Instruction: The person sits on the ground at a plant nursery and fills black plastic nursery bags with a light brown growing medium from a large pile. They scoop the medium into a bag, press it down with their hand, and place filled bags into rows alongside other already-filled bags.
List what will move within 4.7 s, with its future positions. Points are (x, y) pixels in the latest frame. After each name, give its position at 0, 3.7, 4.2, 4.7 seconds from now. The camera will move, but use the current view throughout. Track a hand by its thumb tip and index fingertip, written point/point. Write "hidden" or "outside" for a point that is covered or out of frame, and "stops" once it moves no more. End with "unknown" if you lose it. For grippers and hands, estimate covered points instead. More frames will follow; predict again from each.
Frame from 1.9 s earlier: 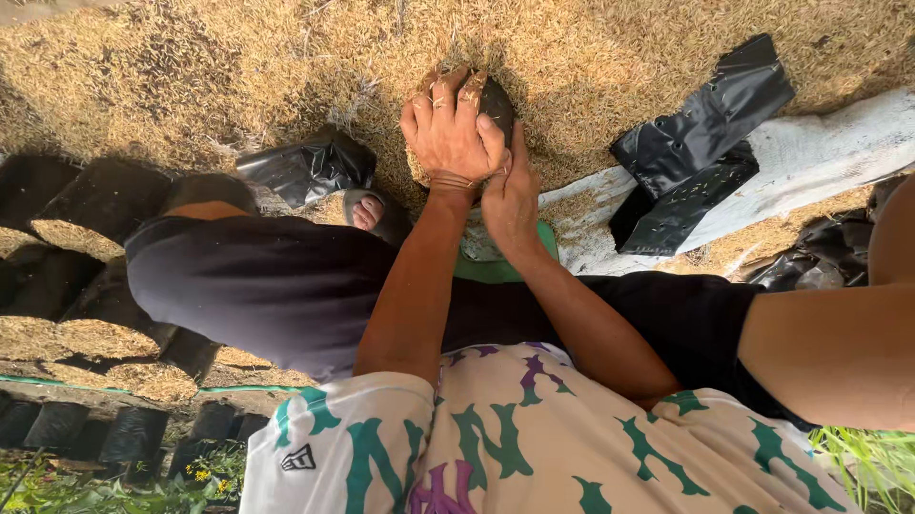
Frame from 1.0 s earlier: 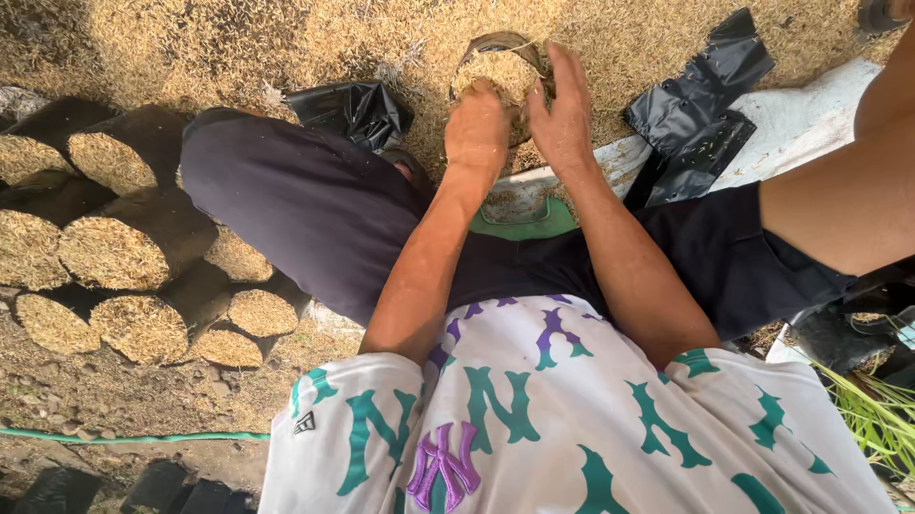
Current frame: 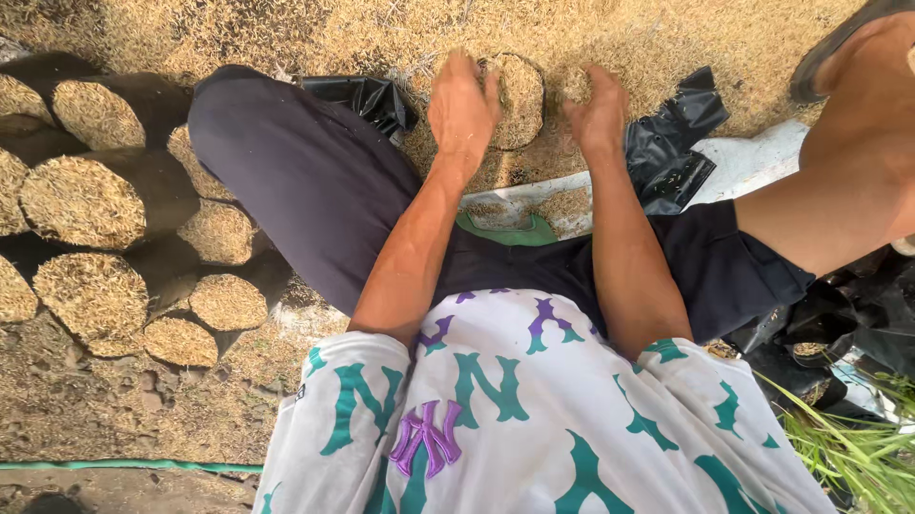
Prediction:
black plastic nursery bag: (360, 103) (372, 107) (465, 75) (491, 66)
left hand: (495, 84)/(472, 81) (339, 47)/(330, 45) (447, 54)/(430, 59) (458, 79)/(450, 58)
right hand: (558, 104)/(577, 61) (503, 147)/(506, 132) (472, 111)/(482, 80) (492, 89)/(509, 97)

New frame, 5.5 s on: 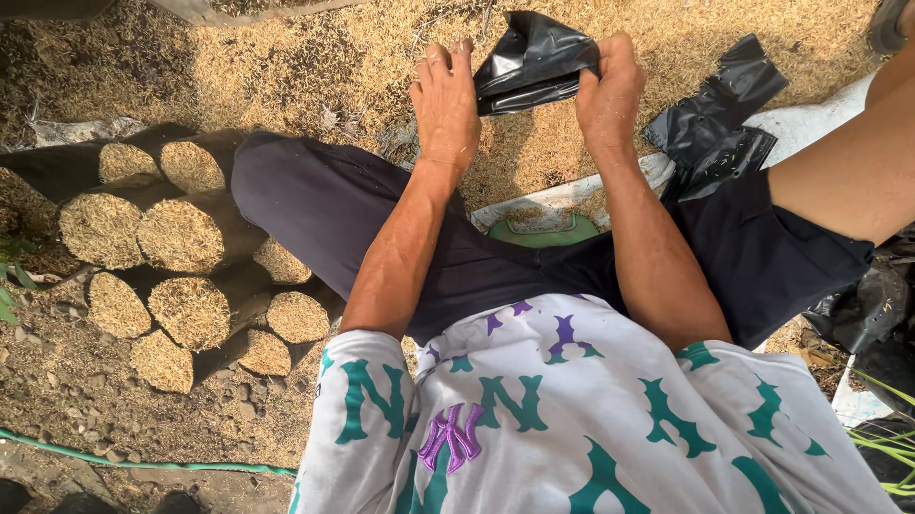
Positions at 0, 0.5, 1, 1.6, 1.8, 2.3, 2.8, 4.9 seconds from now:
black plastic nursery bag: (533, 64) (471, 102) (490, 101) (522, 71) (526, 41) (509, 66) (518, 86) (533, 89)
left hand: (455, 102)/(459, 45) (454, 82)/(438, 69) (477, 82)/(461, 79) (495, 65)/(489, 54) (527, 68)/(525, 51) (494, 72)/(489, 51) (474, 116)/(465, 77) (496, 142)/(482, 109)
right hand: (588, 60)/(594, 59) (504, 163)/(498, 128) (606, 41)/outside (605, 37)/(659, 20) (573, 58)/(583, 65) (563, 45)/(551, 60) (651, 26)/(675, 24) unknown

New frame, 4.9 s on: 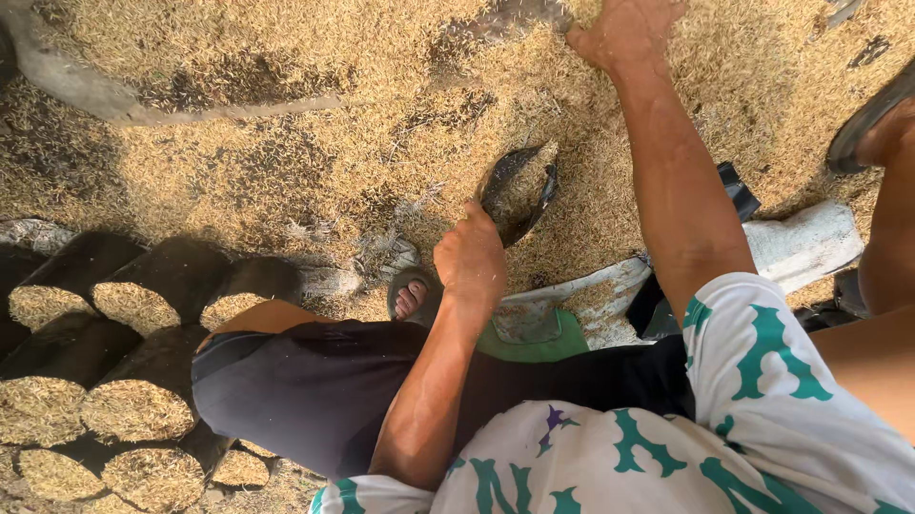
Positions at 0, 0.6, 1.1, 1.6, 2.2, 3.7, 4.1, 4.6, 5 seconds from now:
black plastic nursery bag: (518, 193) (508, 180) (526, 193) (531, 178) (514, 189) (480, 197) (466, 205) (467, 187) (483, 184)
left hand: (480, 246)/(464, 210) (464, 171)/(472, 140) (493, 145)/(503, 144) (488, 159)/(505, 128) (492, 160)/(470, 143) (481, 230)/(478, 211) (460, 221)/(459, 207) (460, 203)/(460, 187) (473, 201)/(479, 184)

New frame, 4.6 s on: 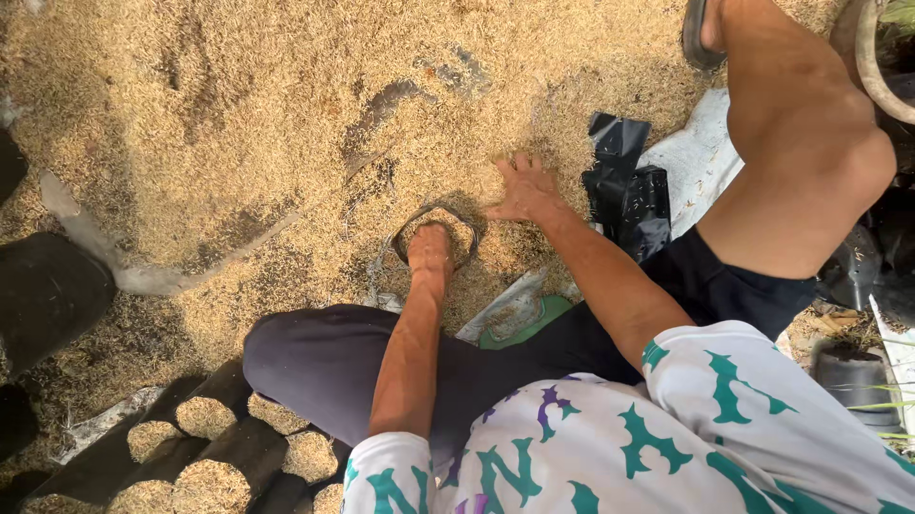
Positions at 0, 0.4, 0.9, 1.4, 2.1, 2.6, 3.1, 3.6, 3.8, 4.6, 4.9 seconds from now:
black plastic nursery bag: (436, 238) (441, 230) (446, 227) (446, 217) (434, 232) (452, 235) (455, 249) (460, 237) (461, 231) (454, 216) (456, 216)
left hand: (436, 253)/(432, 241) (439, 244)/(439, 229) (417, 218)/(397, 207) (409, 218)/(411, 217) (411, 244)/(402, 246) (451, 245)/(452, 243) (452, 261)/(455, 256) (456, 243)/(458, 240) (456, 236)/(457, 230) (443, 224)/(449, 209) (431, 207)/(397, 201)
right hand: (482, 215)/(498, 162) (507, 192)/(511, 162) (445, 220)/(458, 164) (468, 202)/(476, 204) (448, 218)/(440, 204) (485, 216)/(495, 172) (517, 65)/(561, 37) (428, 202)/(421, 151) (442, 199)/(437, 159) (502, 200)/(504, 167) (469, 176)/(490, 128)

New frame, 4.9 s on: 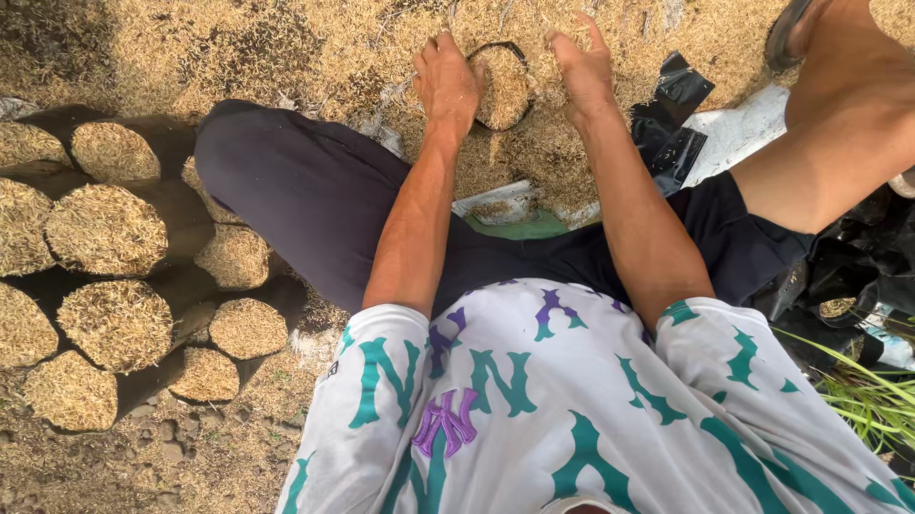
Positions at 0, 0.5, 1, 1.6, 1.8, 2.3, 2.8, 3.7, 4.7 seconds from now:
black plastic nursery bag: (499, 86) (501, 88) (496, 80) (462, 93) (460, 89) (468, 87) (461, 95) (488, 126) (485, 94)
left hand: (480, 62)/(448, 35) (454, 79)/(463, 77) (452, 75)/(454, 69) (450, 103)/(441, 78) (449, 92)/(444, 75) (444, 77)/(440, 68) (449, 86)/(431, 105) (466, 139)/(456, 124) (467, 105)/(447, 71)
right hand: (544, 41)/(580, 8) (532, 83)/(543, 93) (491, 110)/(472, 82) (532, 114)/(558, 104) (542, 102)/(543, 109) (481, 57)/(484, 26) (463, 79)/(494, 75) (508, 139)/(522, 112) (492, 90)/(507, 93)

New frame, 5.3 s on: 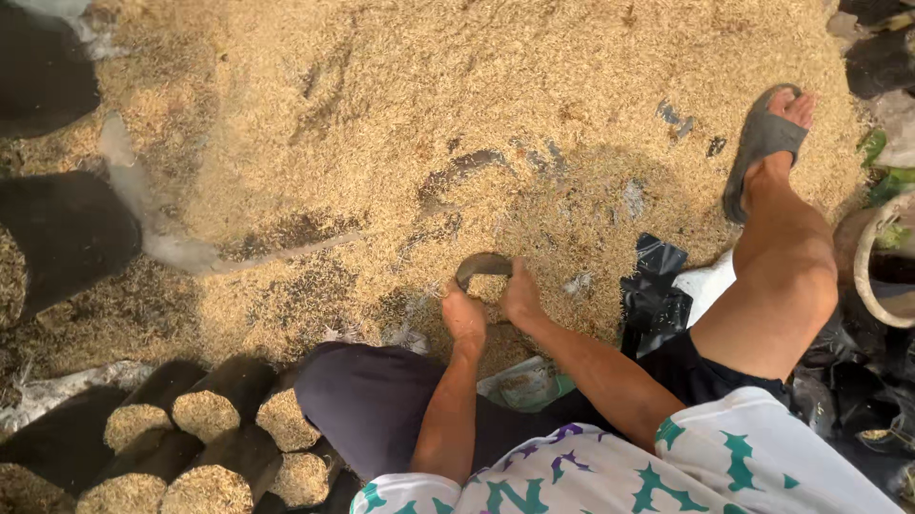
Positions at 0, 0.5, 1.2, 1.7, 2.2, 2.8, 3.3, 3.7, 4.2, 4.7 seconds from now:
black plastic nursery bag: (486, 281) (474, 279) (481, 278) (481, 290) (493, 281) (491, 282) (502, 276) (506, 282) (509, 254) (371, 163)
left hand: (472, 297)/(457, 277) (471, 296)/(456, 313) (488, 294)/(483, 284) (480, 306)/(480, 305) (496, 286)/(497, 289) (470, 269)/(459, 266) (502, 268)/(470, 280) (499, 286)/(485, 297) (479, 261)/(488, 267) (334, 214)/(357, 208)
right hand: (507, 289)/(511, 262) (501, 275)/(505, 261) (506, 259)/(497, 269) (558, 170)/(566, 158) (562, 193)/(570, 156) (494, 304)/(490, 260) (508, 280)/(544, 258) (524, 288)/(538, 271) (533, 252)/(541, 231) (412, 145)/(413, 92)

